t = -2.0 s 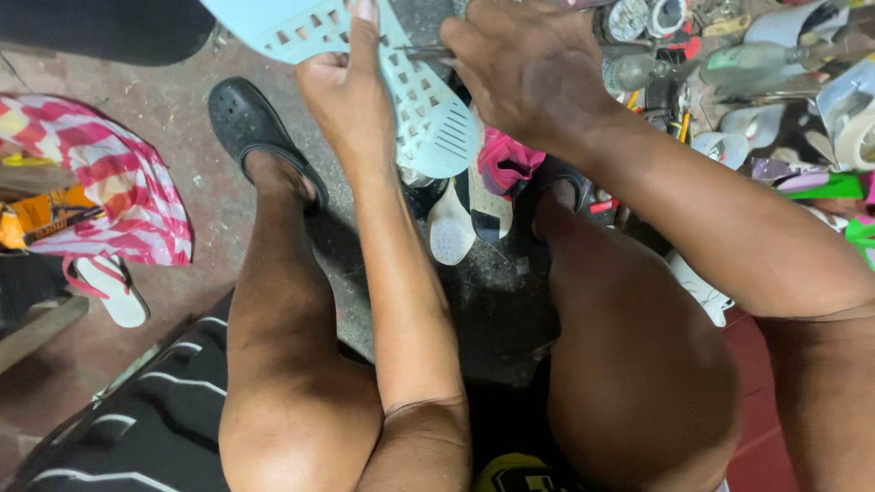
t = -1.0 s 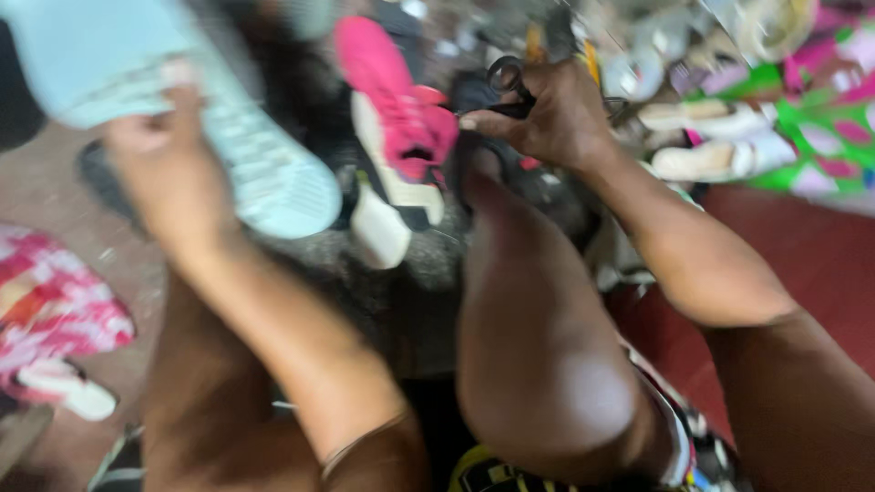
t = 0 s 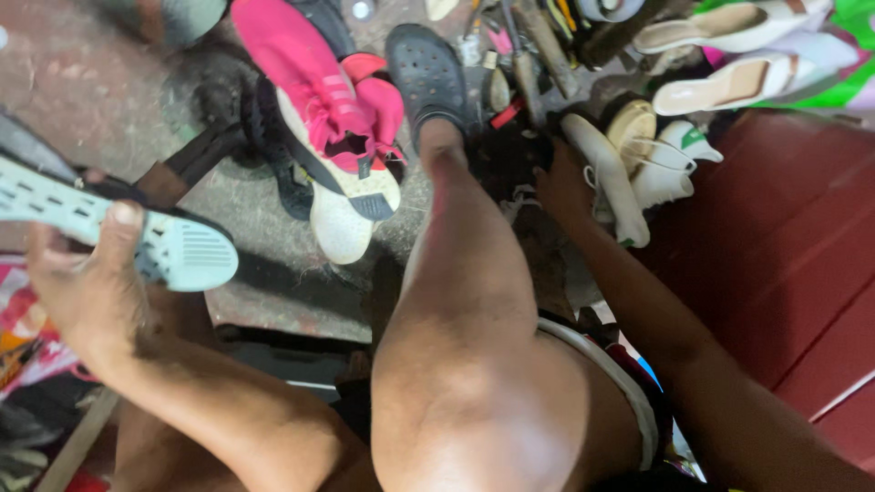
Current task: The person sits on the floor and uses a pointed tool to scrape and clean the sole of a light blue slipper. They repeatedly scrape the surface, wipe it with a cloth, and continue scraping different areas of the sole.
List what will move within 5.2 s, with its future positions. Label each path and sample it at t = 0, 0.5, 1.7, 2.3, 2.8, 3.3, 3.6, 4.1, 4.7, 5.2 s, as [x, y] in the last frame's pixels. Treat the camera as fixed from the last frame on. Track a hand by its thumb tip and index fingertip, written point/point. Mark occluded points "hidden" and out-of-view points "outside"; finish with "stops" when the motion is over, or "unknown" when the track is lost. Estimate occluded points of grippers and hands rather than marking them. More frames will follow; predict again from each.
light blue perforated sole: [68, 216] [41, 204] stops
small white cloth: hidden hidden [450, 91] [465, 102] [461, 100] [444, 124] [455, 113] [446, 97] outside outside
left hand: [120, 216]/[88, 202] outside [440, 95]/[443, 82] [454, 115]/[451, 95] [455, 123]/[456, 112] [445, 126]/[435, 116] [444, 121]/[440, 91] [442, 110]/[436, 94] outside [475, 3]/outside
right hand: [533, 166]/[555, 131] [505, 207]/[512, 181] [459, 103]/[459, 87] [477, 98]/[475, 92] [471, 93]/[465, 87] [456, 122]/[454, 112] [481, 110]/[470, 108] [471, 99]/[454, 95] outside outside

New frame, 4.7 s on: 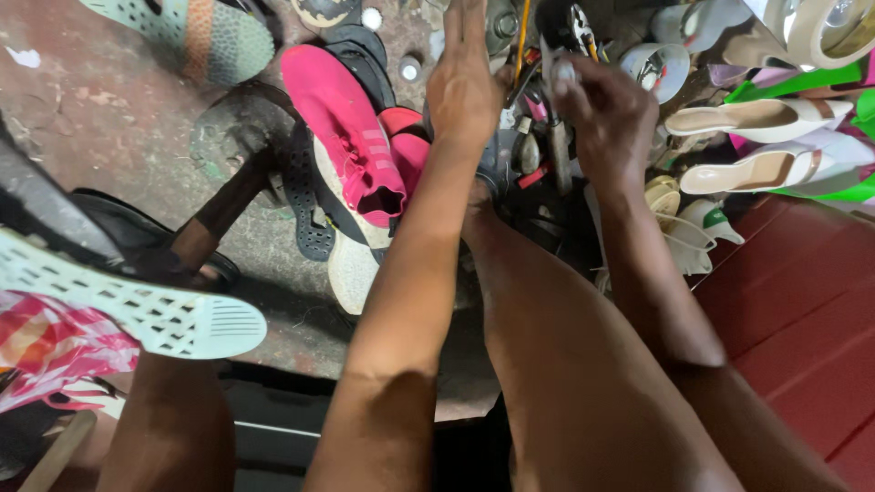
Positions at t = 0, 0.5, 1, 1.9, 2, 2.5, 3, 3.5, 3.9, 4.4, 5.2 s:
light blue perforated sole: [89, 290] [89, 290] [89, 290] [89, 290] [89, 290] [89, 290] [15, 215] outside outside outside outside
small white cloth: [555, 66] [536, 15] [524, 31] [588, 51] [579, 58] [602, 116] [775, 220] hidden outside outside outside
clear glass bottle: [502, 25] [519, 59] [511, 102] [521, 29] [513, 23] [479, 32] hidden hidden hidden hidden hidden
left hand: [507, 66]/outside [523, 85]/[493, 6] [530, 138]/[486, 97] [495, 37]/[493, 2] [491, 35]/outside [35, 306]/[44, 294] outside unknown
right hand: [563, 85]/[566, 60] [545, 22]/[554, 18] [531, 32]/[527, 40] [608, 50]/[592, 40] [604, 54]/[590, 46] [620, 108]/[599, 113] [818, 226]/[791, 194] unknown

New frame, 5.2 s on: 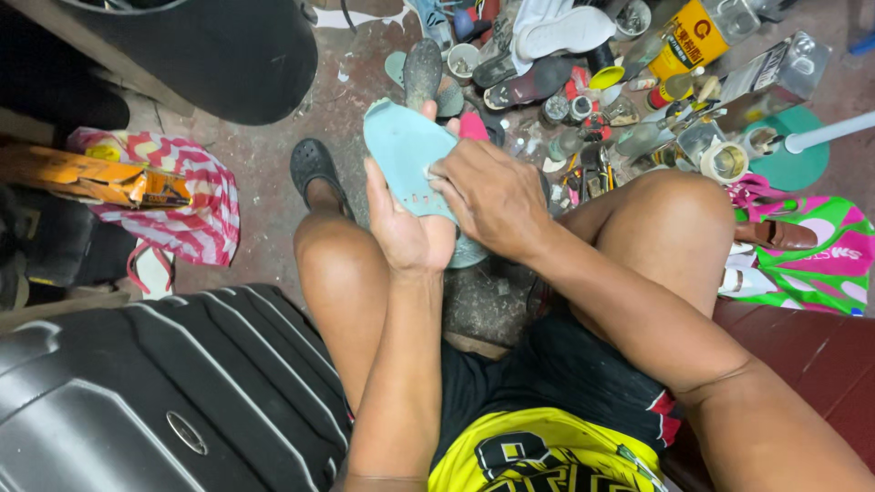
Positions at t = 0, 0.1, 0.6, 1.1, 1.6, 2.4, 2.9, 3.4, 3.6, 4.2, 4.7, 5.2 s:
light blue perforated sole: [414, 175] [436, 184] [419, 169] [414, 186] [420, 177] [412, 147] [463, 162] [591, 206] [541, 221] [540, 241] [550, 247] [548, 255]
metal scissors: hidden hidden hidden hidden hidden hidden hidden [712, 222] [767, 202] [613, 236] [598, 223] [588, 239]
left hand: [368, 162]/[405, 112] [395, 158]/[436, 115] [387, 160]/[433, 118] [346, 156]/[396, 111] [366, 145]/[414, 100] [350, 125]/[378, 93] [373, 140]/[435, 76] [520, 181]/[557, 137] [490, 201]/[499, 179] [513, 250]/[506, 232] [532, 221]/[518, 196] [532, 215]/[518, 211]
right hand: [440, 166]/[445, 155] [445, 148]/[452, 140] [431, 178]/[432, 169] unknown

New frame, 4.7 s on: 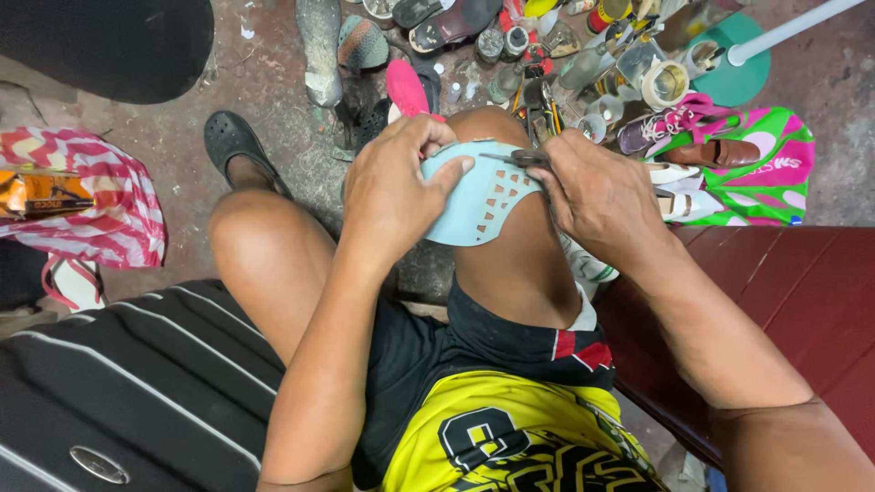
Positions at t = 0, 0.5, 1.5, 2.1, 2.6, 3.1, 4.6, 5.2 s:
light blue perforated sole: [485, 194] [485, 203] [475, 170] [478, 173] [476, 176] [474, 174] [485, 150] [480, 166]
metal scissors: [533, 160] [524, 180] [503, 181] [513, 119] [497, 138] [506, 121] [484, 176] [475, 148]
left hand: [460, 167]/[441, 139] [460, 160]/[445, 158] [462, 125]/[447, 128] [470, 109]/[462, 114] [463, 115]/[459, 114] [447, 129]/[454, 109] [474, 137]/[456, 110] [458, 133]/[453, 115]
right hand: [534, 169]/[551, 160] [516, 184]/[543, 177] [500, 187]/[521, 169] [504, 140]/[535, 120] [491, 168]/[508, 152] [502, 141]/[534, 120] [483, 191]/[505, 174] [474, 168]/[504, 151]

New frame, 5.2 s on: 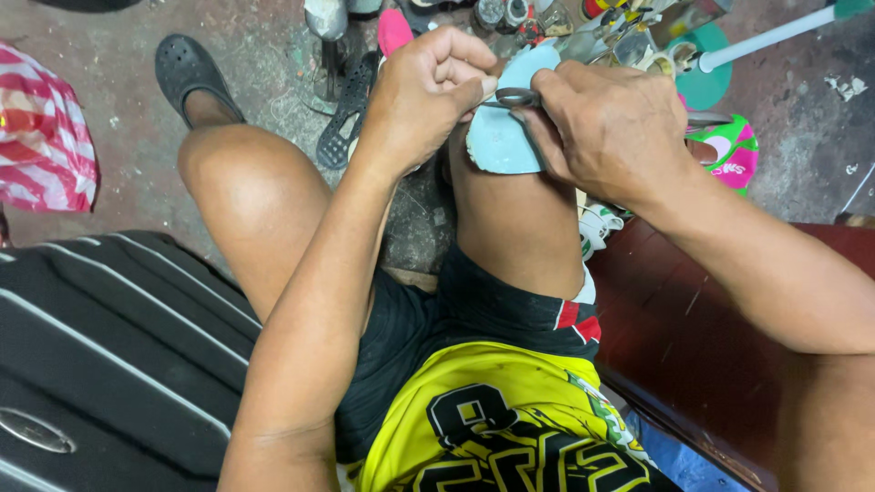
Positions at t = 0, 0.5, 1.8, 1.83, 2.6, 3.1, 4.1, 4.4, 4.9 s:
light blue perforated sole: [509, 123] [514, 113] [493, 152] [492, 154] [491, 152] [493, 155] [496, 153] [494, 156] [486, 154]
metal scissors: [520, 98] [513, 142] [547, 105] [544, 109] [539, 113] [537, 138] [537, 154] [535, 165] [559, 142]
left hand: [492, 83]/[489, 63] [494, 82]/[482, 61] [492, 99]/[470, 103] [492, 99]/[470, 104] [499, 96]/[476, 98] [497, 97]/[472, 101] [496, 97]/[472, 101] [494, 98]/[468, 104] [491, 101]/[466, 104]
right hand: [514, 120]/[550, 105] [516, 156]/[538, 139] [546, 126]/[570, 106] [546, 128]/[568, 109] [546, 130]/[570, 112] [545, 138]/[570, 126] [539, 168]/[561, 151] [542, 176]/[558, 154] [552, 163]/[584, 153]

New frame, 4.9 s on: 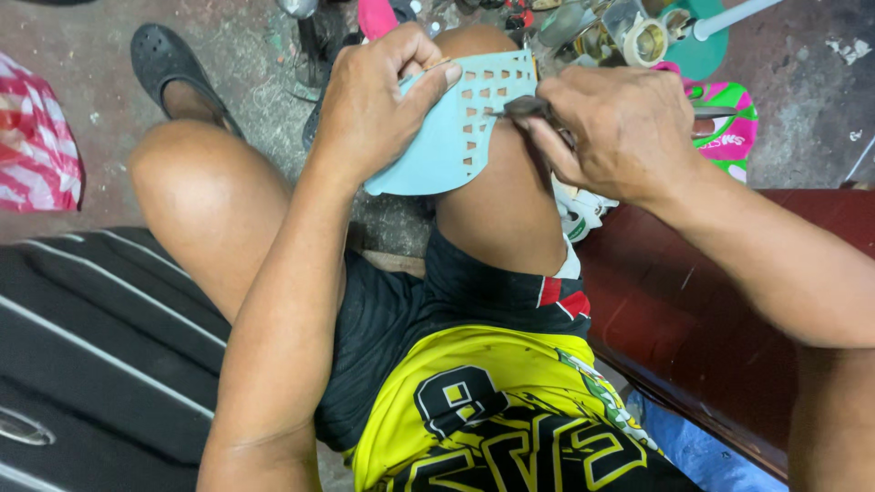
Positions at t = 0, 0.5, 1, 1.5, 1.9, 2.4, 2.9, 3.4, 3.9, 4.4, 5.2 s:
light blue perforated sole: [454, 126] [458, 126] [461, 114] [458, 116] [455, 125] [456, 132] [465, 121] [446, 90] [429, 100] [451, 84] [476, 124]
metal scissors: [528, 109] [519, 116] [509, 104] [516, 137] [538, 126] [594, 57] [553, 60] [579, 112] [576, 101] [576, 72] [537, 89]
left hand: [454, 68]/[430, 73] [457, 69]/[433, 70] [463, 53]/[439, 55] [462, 55]/[438, 54] [448, 64]/[435, 62] [431, 92]/[429, 85] [379, 121]/[378, 164] [384, 109]/[389, 93] [402, 96]/[385, 91] [409, 74]/[366, 19] [463, 61]/[468, 24]
right hand: [522, 132]/[554, 120] [519, 134]/[535, 117] [513, 119]/[541, 105] [522, 138]/[551, 128] [526, 152]/[549, 135] [566, 109]/[575, 79] [531, 109]/[557, 86] [556, 162]/[567, 153] [555, 118]/[569, 102] [549, 99]/[581, 68] [523, 107]/[559, 90]

